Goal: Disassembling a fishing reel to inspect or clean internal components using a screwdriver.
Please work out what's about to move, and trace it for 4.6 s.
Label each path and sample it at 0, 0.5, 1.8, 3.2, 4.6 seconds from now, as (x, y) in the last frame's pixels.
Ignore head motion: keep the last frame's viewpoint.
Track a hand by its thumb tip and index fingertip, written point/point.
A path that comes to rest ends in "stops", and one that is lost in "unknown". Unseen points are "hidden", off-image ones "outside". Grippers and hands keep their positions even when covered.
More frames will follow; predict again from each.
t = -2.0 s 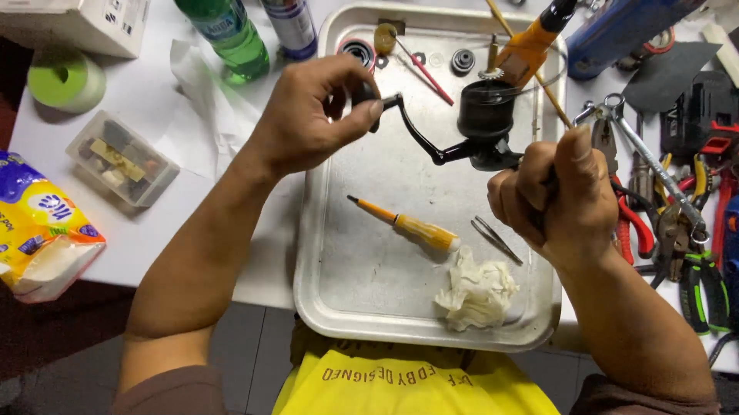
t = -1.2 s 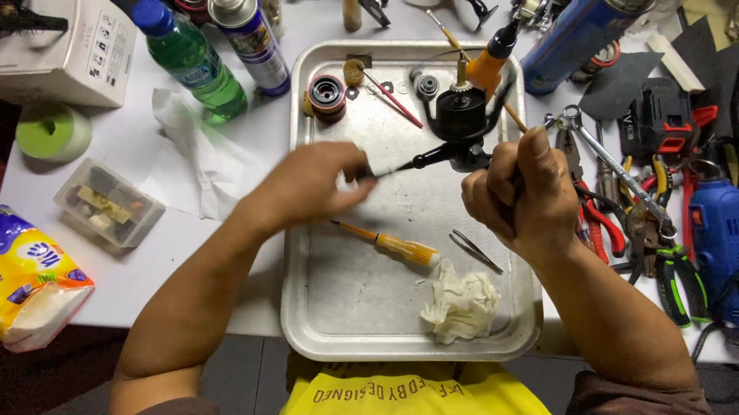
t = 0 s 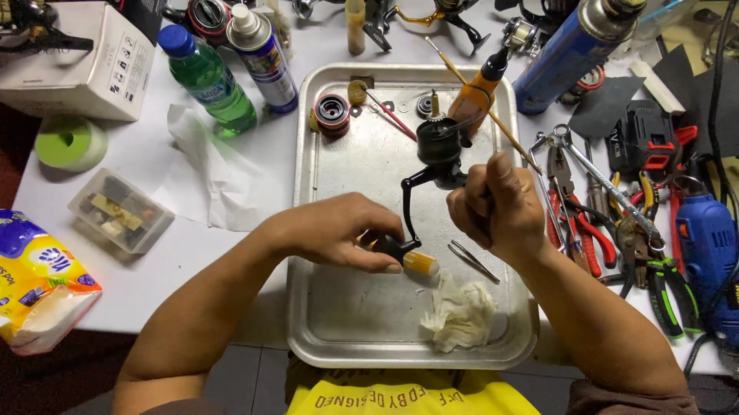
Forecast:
left hand: (399, 268)/(407, 254) (350, 147)/(351, 147) (319, 132)/(311, 115) (385, 237)/(384, 229) (378, 233)/(378, 222)
right hand: (512, 152)/(488, 214) (512, 147)/(490, 209) (528, 142)/(505, 201) (534, 144)/(502, 213) (521, 152)/(494, 218)

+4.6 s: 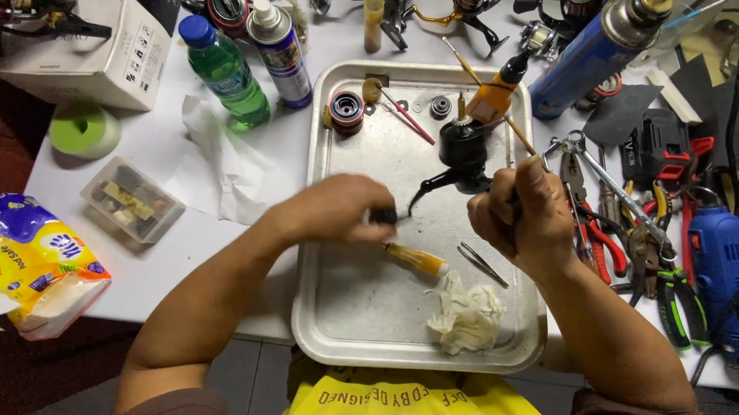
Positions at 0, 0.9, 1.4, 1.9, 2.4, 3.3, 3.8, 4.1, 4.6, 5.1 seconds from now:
black spinning fishing reel: (464, 158) (446, 163) (471, 153) (464, 152) (446, 159) (464, 148) (462, 152) (465, 150) (465, 150) (477, 144)
left hand: (389, 232)/(389, 221) (384, 211)/(394, 196) (378, 184)/(371, 178) (405, 254)/(397, 240) (417, 252)/(403, 242) (379, 176)/(372, 167) (348, 125)/(344, 103) (328, 110)/(331, 99) (419, 270)/(420, 229) (389, 179)/(373, 171)
right hand: (542, 157)/(509, 222) (524, 165)/(502, 231) (561, 152)/(526, 219) (539, 149)/(508, 213) (504, 161)/(490, 222) (539, 149)/(511, 215) (543, 158)/(517, 215) (545, 157)/(516, 213) (541, 151)/(513, 215) (573, 147)/(535, 215)

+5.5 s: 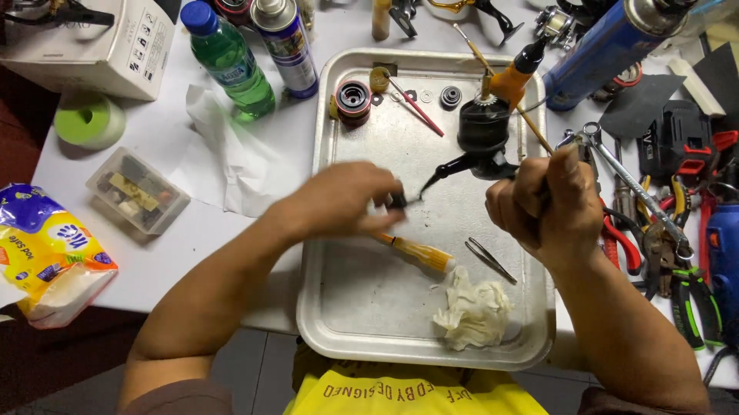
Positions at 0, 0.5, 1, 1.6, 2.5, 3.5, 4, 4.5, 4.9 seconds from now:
black spinning fishing reel: (483, 139) (458, 153) (462, 151) (471, 142) (483, 142) (439, 155) (436, 153) (407, 193) (370, 157)
left hand: (400, 216)/(396, 206) (397, 199)/(405, 196) (418, 241)/(415, 234) (376, 164)/(371, 159) (343, 114)/(344, 95) (414, 188)/(423, 175) (412, 183)/(421, 170) (399, 203)/(434, 166) (389, 180)/(373, 125)
right hand: (577, 144)/(540, 213) (539, 161)/(512, 229) (535, 154)/(511, 220) (560, 151)/(526, 212) (610, 142)/(559, 213) (530, 130)/(493, 151) (508, 137)/(485, 139) (476, 162)/(454, 161) (415, 244)/(424, 205)

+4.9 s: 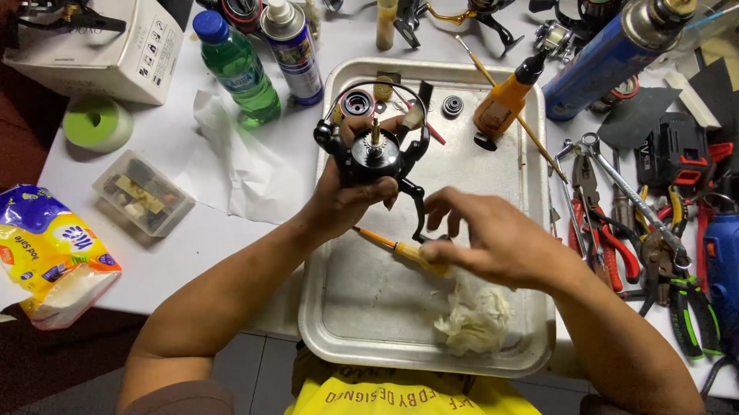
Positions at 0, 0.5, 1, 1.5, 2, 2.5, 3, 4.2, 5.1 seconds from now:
black spinning fishing reel: (375, 164) (363, 178) (346, 200) (346, 198) (358, 205) stops
left hand: (394, 186)/(379, 132) (319, 115)/(373, 117) (362, 125)/(391, 149) (347, 123)/(370, 136) (373, 129)/(396, 144) (375, 128)/(396, 144) (378, 135)/(393, 150) (379, 130)/(402, 143) (369, 124)/(388, 147)
right hand: (419, 249)/(427, 211) (416, 235)/(424, 256) (416, 246)/(406, 230) (422, 301)/(428, 275) (415, 284)/(421, 277) (443, 213)/(449, 205) (463, 234)/(464, 236) (428, 327)/(431, 307) (460, 197)/(462, 182)

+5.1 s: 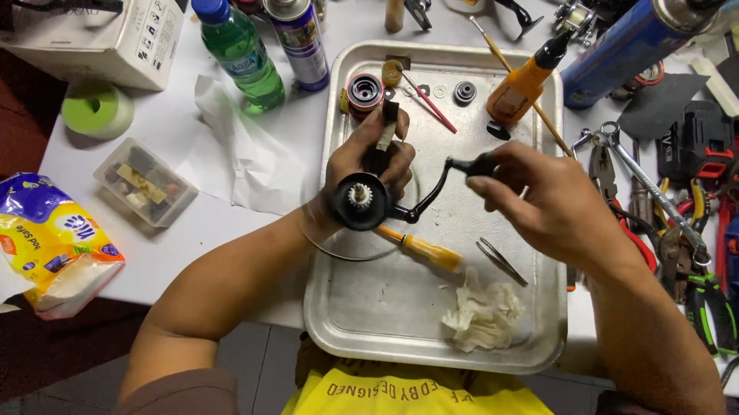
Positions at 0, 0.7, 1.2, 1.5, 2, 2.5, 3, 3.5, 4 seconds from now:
left hand: (378, 112)/(399, 136) (386, 112)/(404, 136) (389, 110)/(402, 135) (380, 105)/(400, 130) (391, 113)/(413, 132) (389, 117)/(406, 137) (387, 117)/(399, 133) (398, 118)/(394, 131) (386, 115)/(401, 130)
right hand: (473, 190)/(476, 174) (471, 196)/(472, 185) (458, 313)/(472, 299) (480, 252)/(485, 243) (451, 285)/(448, 273) (473, 201)/(473, 189) (501, 242)/(490, 243) (440, 303)/(465, 295) (439, 298)/(455, 293)

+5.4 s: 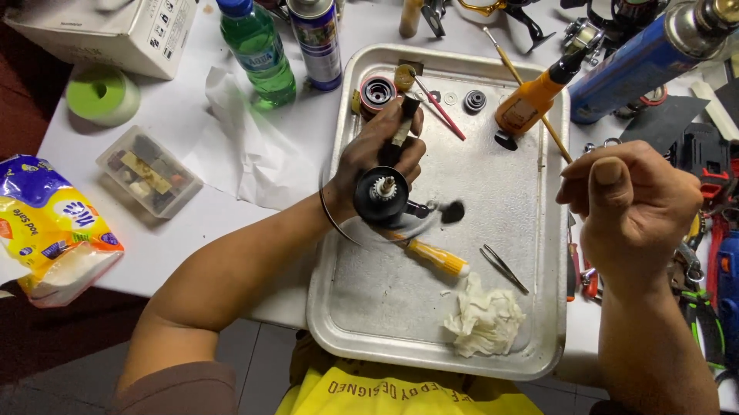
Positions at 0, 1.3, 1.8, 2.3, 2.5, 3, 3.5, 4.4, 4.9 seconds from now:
black spinning fishing reel: (382, 193) (392, 234) (432, 218) (482, 142) (490, 133) (503, 153) (506, 155) (504, 159) (510, 148)
left hand: (404, 116)/(413, 127) (458, 212)/(465, 194) (441, 171)/(478, 190) (448, 168)/(470, 216) (478, 237)/(471, 229) (451, 223)/(452, 197) (401, 151)/(380, 153) (412, 157)/(397, 167) (433, 261)/(418, 245)
right hand: (606, 164)/(572, 174) (461, 216)/(466, 145) (516, 162)/(495, 173) (576, 129)/(549, 154) (572, 144)/(545, 156) (582, 160)/(563, 213) (599, 188)/(576, 239) (592, 175)/(570, 232) (603, 160)/(577, 218)

